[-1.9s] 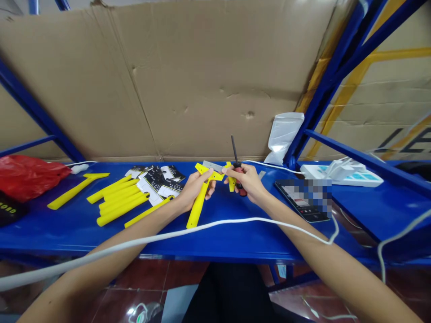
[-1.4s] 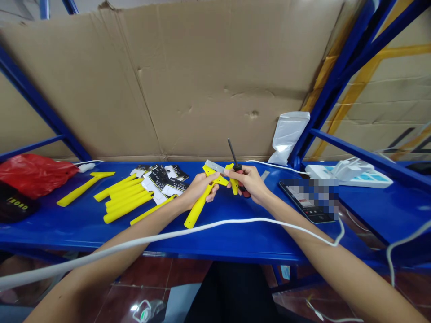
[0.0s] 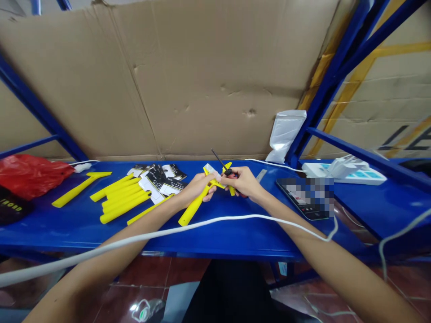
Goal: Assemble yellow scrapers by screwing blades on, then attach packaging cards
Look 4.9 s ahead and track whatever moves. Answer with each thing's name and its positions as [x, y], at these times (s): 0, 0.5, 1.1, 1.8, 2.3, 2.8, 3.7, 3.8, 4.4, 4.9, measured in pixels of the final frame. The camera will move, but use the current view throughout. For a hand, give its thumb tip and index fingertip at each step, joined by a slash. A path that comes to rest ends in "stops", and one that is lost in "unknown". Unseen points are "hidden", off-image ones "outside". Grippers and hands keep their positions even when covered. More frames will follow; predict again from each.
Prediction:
yellow blade clamp plate: [231, 185] [230, 180] [242, 156] [230, 165] [228, 163] [221, 159] [210, 170] [210, 170] [212, 168] [214, 177]
red and black screwdriver: [228, 172] [233, 168] [252, 158] [241, 167] [244, 163] [243, 167] [234, 176] [233, 176] [237, 171] [233, 175]
left hand: [221, 170]/[219, 180] [219, 170]/[217, 179] [216, 167]/[212, 175] [219, 173]/[216, 181] [217, 170]/[215, 179] [216, 170]/[214, 178] [220, 175]/[216, 176] [220, 173]/[216, 175] [222, 173]/[217, 176] [218, 184]/[213, 186]
right hand: [213, 179]/[221, 180] [222, 170]/[223, 171] [235, 156]/[237, 152] [224, 165]/[233, 159] [229, 160]/[236, 153] [232, 159]/[236, 160] [218, 173]/[224, 173] [218, 174]/[224, 173] [219, 173]/[226, 168] [217, 176]/[222, 171]

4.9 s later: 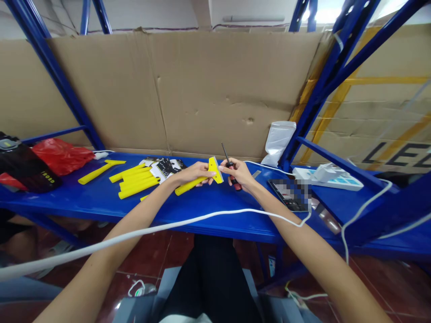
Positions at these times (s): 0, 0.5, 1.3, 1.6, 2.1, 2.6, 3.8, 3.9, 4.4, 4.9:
yellow scraper handle: [195, 182] [194, 184] [196, 177] [192, 163] [198, 172] [191, 169] [193, 171] [193, 170] [194, 172] [196, 178]
metal scraper blade: hidden hidden [218, 163] [201, 141] [205, 152] [197, 150] [203, 152] [203, 151] [205, 154] hidden
yellow blade clamp plate: [215, 170] [215, 172] [215, 163] [199, 144] [204, 156] [195, 152] [201, 154] [202, 154] [203, 157] [207, 161]
red and black screwdriver: [230, 169] [228, 169] [230, 169] [230, 167] hidden hidden [230, 182] stops
left hand: [218, 175]/[213, 178] [218, 177]/[211, 184] [217, 168]/[209, 172] [203, 146]/[199, 152] [208, 156]/[204, 160] [199, 152]/[195, 156] [205, 154]/[200, 159] [206, 154]/[200, 159] [207, 158]/[202, 161] [213, 164]/[208, 167]
right hand: [217, 168]/[222, 166] [215, 172]/[221, 168] [220, 161]/[224, 162] [225, 166]/[227, 166] [228, 175]/[222, 169] [209, 177]/[209, 175] [209, 178]/[209, 180] [210, 177]/[210, 180] [216, 160]/[215, 163] [212, 164]/[213, 166]

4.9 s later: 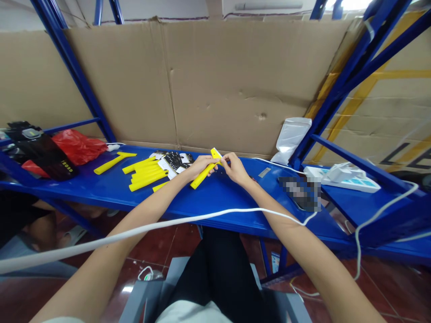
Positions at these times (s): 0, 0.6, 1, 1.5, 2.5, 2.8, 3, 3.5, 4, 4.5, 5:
yellow scraper handle: [205, 172] [203, 173] [203, 166] [204, 165] [204, 169] [205, 173] [205, 175] [205, 178] [204, 179] [206, 177] [213, 170]
metal scraper blade: hidden hidden hidden [213, 145] [220, 153] [223, 155] [225, 161] hidden hidden hidden hidden
yellow blade clamp plate: [217, 156] [216, 159] [212, 149] [212, 148] [214, 152] [220, 158] [222, 163] [222, 165] [222, 167] [224, 165] [228, 163]
left hand: [223, 159]/[218, 162] [223, 160]/[217, 164] [217, 150]/[212, 155] [215, 150]/[211, 154] [218, 154]/[213, 158] [222, 160]/[217, 163] [225, 164]/[220, 168] [228, 168]/[221, 172] [228, 169]/[221, 173] [228, 167]/[220, 174] [222, 170]/[227, 155]
right hand: [222, 159]/[222, 162] [220, 159]/[221, 161] [224, 157]/[220, 159] [217, 172]/[215, 173] [216, 167]/[219, 170] [241, 141]/[233, 147] [239, 142]/[233, 147] [218, 157]/[222, 161] [217, 159]/[222, 161] [221, 160]/[221, 163] [224, 158]/[224, 162]

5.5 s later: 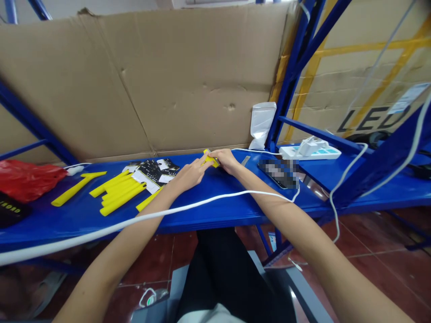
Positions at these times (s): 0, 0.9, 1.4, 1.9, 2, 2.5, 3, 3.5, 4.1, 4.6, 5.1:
yellow scraper handle: [197, 170] [179, 164] [178, 167] [180, 167] [180, 167] [181, 167] [179, 166] [182, 169] stops
metal scraper blade: hidden [191, 135] [192, 138] [194, 141] [195, 142] [195, 143] [192, 141] [194, 143] [199, 145] stops
yellow blade clamp plate: [211, 159] [189, 141] [190, 144] [193, 146] [193, 146] [194, 147] [191, 145] [193, 148] [198, 150] stops
left hand: [201, 170]/[213, 163] [186, 152]/[182, 141] [185, 156]/[183, 146] [188, 157]/[184, 147] [189, 157]/[185, 148] [190, 157]/[185, 148] [187, 155]/[182, 146] [191, 157]/[187, 149] stops
right hand: [206, 155]/[209, 158] [203, 167]/[202, 166] [205, 171]/[203, 172] [209, 170]/[205, 174] [209, 171]/[205, 174] [207, 163]/[204, 165] [218, 135]/[215, 135] [199, 153]/[202, 152] [199, 157]/[206, 150] [202, 157]/[208, 153] [203, 155]/[204, 150]

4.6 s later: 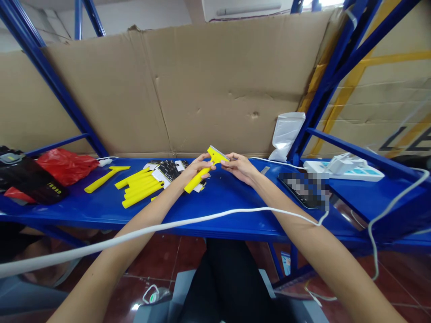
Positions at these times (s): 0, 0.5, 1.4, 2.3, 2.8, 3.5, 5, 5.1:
yellow scraper handle: [201, 175] [200, 174] [196, 168] [197, 169] [202, 175] [201, 177] [197, 169] [195, 168]
metal scraper blade: [220, 153] [218, 150] [210, 144] [209, 145] [220, 155] hidden [211, 144] [208, 141]
yellow blade clamp plate: [218, 156] [216, 154] [208, 149] [208, 149] [219, 159] [216, 159] [210, 149] [207, 146]
left hand: [212, 165]/[210, 156] [211, 163]/[208, 153] [205, 158]/[201, 147] [206, 157]/[202, 148] [212, 166]/[211, 157] [215, 168]/[214, 159] [206, 159]/[205, 148] [202, 157]/[201, 145]
right hand: [220, 163]/[225, 159] [221, 161]/[223, 155] [221, 179]/[220, 179] [225, 155]/[224, 156] [228, 151]/[226, 153] [218, 160]/[217, 162] [226, 155]/[231, 156] [227, 169]/[237, 165]

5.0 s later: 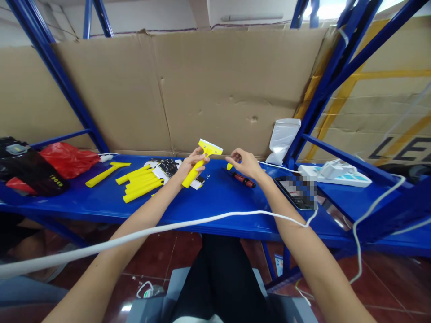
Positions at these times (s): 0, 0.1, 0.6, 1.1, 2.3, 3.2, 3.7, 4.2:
metal scraper blade: [211, 144] [209, 142] [206, 141] [203, 139] [209, 149] stops
yellow blade clamp plate: [210, 149] [207, 146] [205, 145] [202, 144] [207, 153] stops
red and black screwdriver: [241, 179] [241, 179] [242, 163] [254, 130] [238, 147] stops
left hand: [206, 159]/[205, 148] [202, 157]/[201, 145] [200, 155]/[199, 143] [200, 152]/[196, 143] [205, 158]/[203, 150] stops
right hand: [225, 155]/[230, 157] [226, 169]/[235, 166] [237, 168]/[241, 164] [254, 135]/[256, 131] [240, 142]/[248, 139] [233, 147]/[245, 140] [234, 146]/[246, 140] [236, 145]/[250, 137]

